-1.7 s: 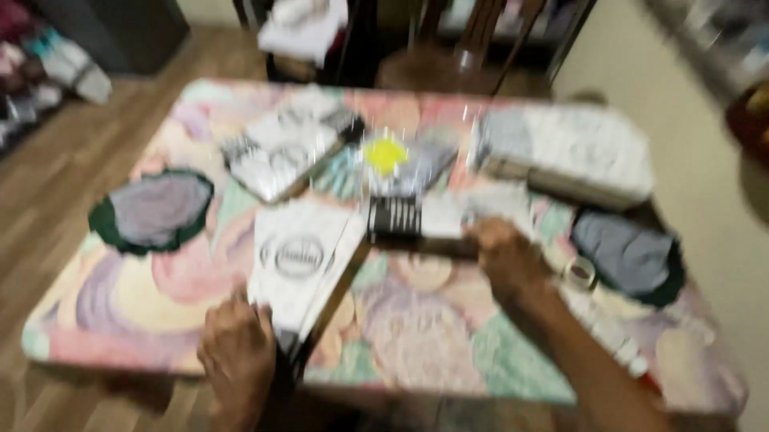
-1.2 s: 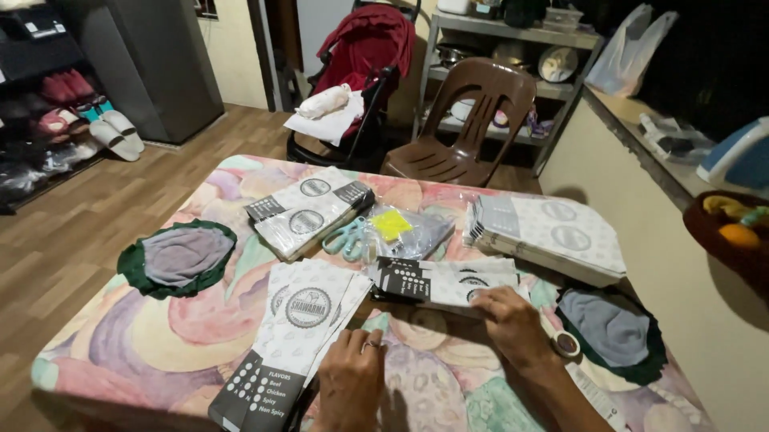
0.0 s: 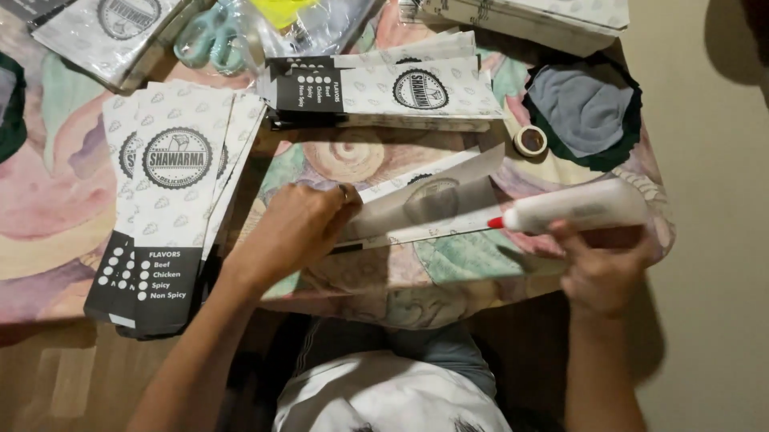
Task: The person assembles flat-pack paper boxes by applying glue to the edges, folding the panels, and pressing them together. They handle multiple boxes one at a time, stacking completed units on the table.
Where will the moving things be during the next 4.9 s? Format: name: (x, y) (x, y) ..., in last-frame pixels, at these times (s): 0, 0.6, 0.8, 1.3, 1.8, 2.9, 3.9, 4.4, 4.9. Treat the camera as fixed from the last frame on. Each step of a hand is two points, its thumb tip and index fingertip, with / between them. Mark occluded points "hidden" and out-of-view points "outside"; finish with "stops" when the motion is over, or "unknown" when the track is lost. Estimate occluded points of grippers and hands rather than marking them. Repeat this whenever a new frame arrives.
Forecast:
white glue bottle with red nozzle: (574, 209) (565, 213) (508, 221) (360, 234) (412, 279) (550, 202) (592, 181) (503, 236) (578, 232)
black and white shawarma paper box: (402, 206) (405, 206) (401, 200) (401, 196) (397, 210) (377, 83) (385, 94) stops
black and white shawarma paper box: (172, 198) (172, 198) (172, 198) (172, 198) (172, 198) (177, 205) (400, 219) (401, 216) (402, 210)
left hand: (353, 206)/(341, 222) (355, 200)/(343, 207) (356, 196)/(343, 199) (349, 195)/(354, 191) (372, 271)/(373, 232) (129, 254)/(124, 286) (332, 257)/(358, 239) (352, 221)/(336, 237) (338, 203)/(325, 211)
right hand: (603, 240)/(621, 232) (553, 220)/(594, 208) (497, 245)/(545, 224) (355, 250)/(373, 221) (412, 281)/(406, 239) (426, 109)/(418, 107) (576, 205)/(610, 174) (493, 256)/(555, 220) (568, 237)/(636, 222)

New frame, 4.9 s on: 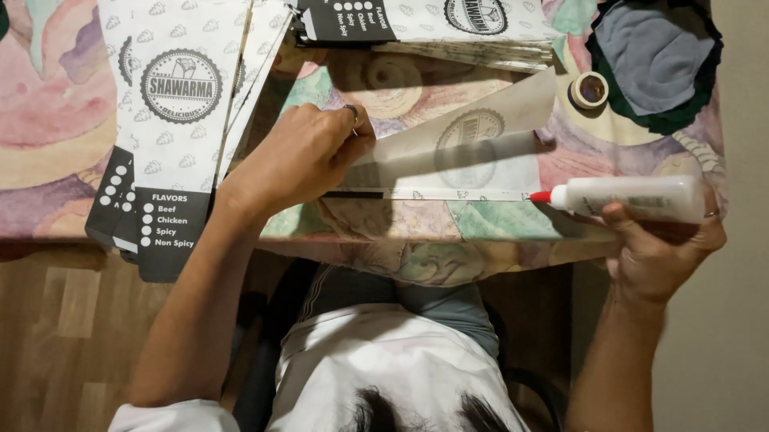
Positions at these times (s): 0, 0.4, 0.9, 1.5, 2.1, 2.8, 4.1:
white glue bottle with red nozzle: (625, 198) (475, 186) (480, 150) (602, 151) stops
black and white shawarma paper box: (433, 156) (433, 146) (445, 144) (428, 203) (452, 248) (412, 177) (416, 177)
left hand: (366, 138)/(350, 146) (366, 138)/(356, 145) (376, 150)/(354, 143) (374, 247)/(385, 232) (379, 233)/(374, 226) (356, 215)/(371, 200) (436, 190)/(432, 185)
right hand: (610, 203)/(697, 191) (463, 205)/(537, 169) (478, 163)/(528, 178) (527, 209)/(532, 193) (529, 212)/(537, 208) (468, 213)/(468, 211) (470, 178)/(506, 111)

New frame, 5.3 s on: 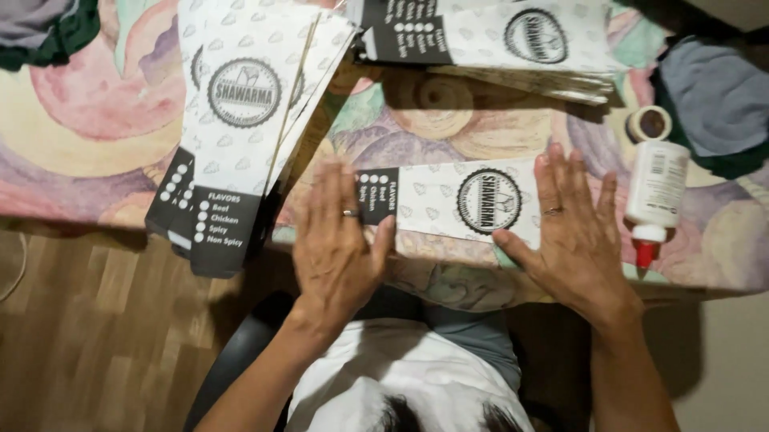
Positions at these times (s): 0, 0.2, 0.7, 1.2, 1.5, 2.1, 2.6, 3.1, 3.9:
white glue bottle with red nozzle: (656, 194) (656, 194) (656, 194) (656, 194) (654, 190) (631, 221) (690, 226) (498, 224) (658, 177)
black and white shawarma paper box: (445, 198) (445, 202) (485, 26) (480, 43) stops
black and white shawarma paper box: (234, 134) (234, 134) (428, 219) (472, 195) (477, 197) (480, 196) (480, 190) (477, 180) (472, 200)
left hand: (393, 220)/(346, 167) (393, 221)/(321, 166) (363, 242)/(376, 226) (253, 154)/(253, 141) (425, 234)/(422, 210) (401, 191)/(397, 192) (402, 183)/(386, 194) (404, 177)/(393, 181) (431, 282)/(429, 219)
right hand: (497, 236)/(542, 155) (494, 239)/(543, 156) (507, 79)/(506, 56) (484, 239)/(488, 216) (641, 199)/(684, 172) (610, 245)/(636, 237) (665, 230)/(727, 226) (477, 237)/(520, 216) (661, 167)/(694, 148)

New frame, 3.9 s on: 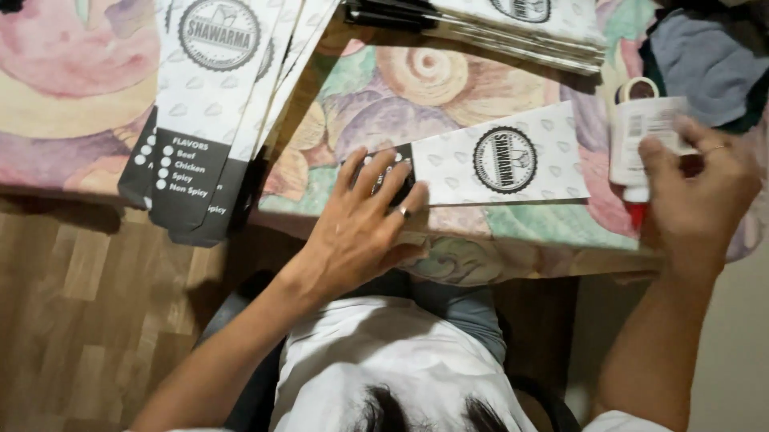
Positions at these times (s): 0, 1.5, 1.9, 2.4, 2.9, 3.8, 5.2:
white glue bottle with red nozzle: (645, 150) (630, 156) (630, 156) (630, 156) (630, 156) (630, 156) (710, 201)
black and white shawarma paper box: (466, 166) (445, 173) (444, 171) (442, 172) (440, 174) (480, 15) (485, 11)
black and white shawarma paper box: (210, 86) (210, 86) (210, 86) (210, 86) (210, 86) (222, 61) (465, 157)
black and white shawarma paper box: hidden hidden hidden hidden hidden (224, 68) (462, 105)
left hand: (422, 253)/(422, 185) (399, 217)/(425, 192) (405, 226)/(422, 196) (508, 194)/(500, 190) (343, 164)/(331, 128) (166, 88)/(138, 64) (391, 174)/(405, 172)
right hand: (648, 140)/(680, 120) (510, 229)/(516, 213) (437, 247)/(452, 169) (511, 213)/(521, 144) (491, 215)/(527, 140) (534, 58)/(515, 59) (701, 205)/(768, 211)

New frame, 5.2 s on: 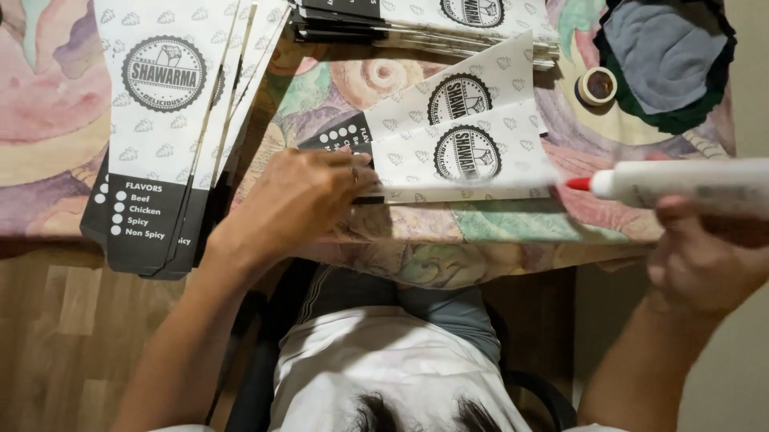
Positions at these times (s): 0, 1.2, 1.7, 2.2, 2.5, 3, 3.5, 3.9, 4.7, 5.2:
white glue bottle with red nozzle: (675, 184) (430, 191) (459, 199) (558, 232) (640, 190) (616, 157) (616, 157) (610, 157) (571, 176) (620, 177)
black and white shawarma paper box: (430, 162) (434, 130) (442, 147) (428, 162) (397, 193) (425, 11) stops
black and white shawarma paper box: (421, 110) (421, 110) (421, 110) (421, 110) (421, 110) (424, 124) (417, 143) (420, 156) stops
left hand: (355, 187)/(370, 183) (346, 137)/(341, 137) (346, 151)/(351, 158) (374, 254)/(393, 189) (322, 226)/(343, 243) (117, 154)/(81, 146) (392, 192)/(396, 176) (402, 188)/(388, 194) (387, 147)/(373, 156) (379, 132)/(351, 149)
right hand: (667, 188)/(732, 189) (412, 205)/(452, 190) (465, 219)/(489, 173) (567, 228)/(559, 200) (638, 174)/(647, 183) (485, 143)/(485, 130) (500, 156)/(482, 157) (606, 174)/(655, 132) (550, 193)/(642, 165) (596, 183)/(652, 170)

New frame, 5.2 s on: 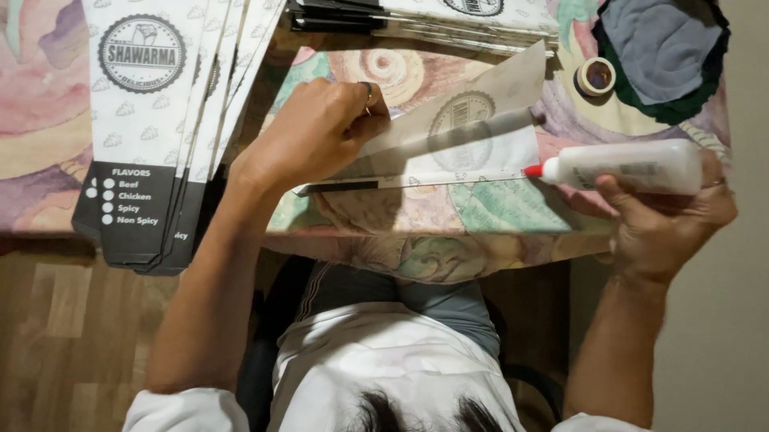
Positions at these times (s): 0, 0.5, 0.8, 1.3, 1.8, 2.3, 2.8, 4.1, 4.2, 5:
white glue bottle with red nozzle: (621, 167) (431, 172) (368, 167) (475, 220) (536, 211) (602, 150) (605, 132) (643, 162) (595, 175) (531, 188)
black and white shawarma paper box: (423, 144) (424, 131) (427, 133) (416, 143) (415, 144) (402, 196) outside (420, 20) stops
black and white shawarma paper box: (139, 106) (139, 106) (139, 106) (139, 106) (139, 106) (139, 106) (158, 123) (422, 169) (423, 168) (428, 155)
left hand: (379, 123)/(351, 141) (375, 117)/(365, 126) (380, 122)/(365, 127) (411, 227)/(398, 169) (380, 240)/(307, 156) (362, 218)/(359, 178) (95, 154)/(49, 163) (362, 181)/(351, 181) (355, 173)/(348, 169) (350, 153)/(343, 159)
right hand: (597, 173)/(652, 159) (419, 185)/(461, 170) (361, 187)/(393, 155) (479, 218)/(465, 173) (541, 207)/(532, 167) (596, 152)/(620, 124) (455, 37)/(449, 7) (643, 176)/(735, 159) (590, 189)/(683, 160) (515, 195)/(578, 170)

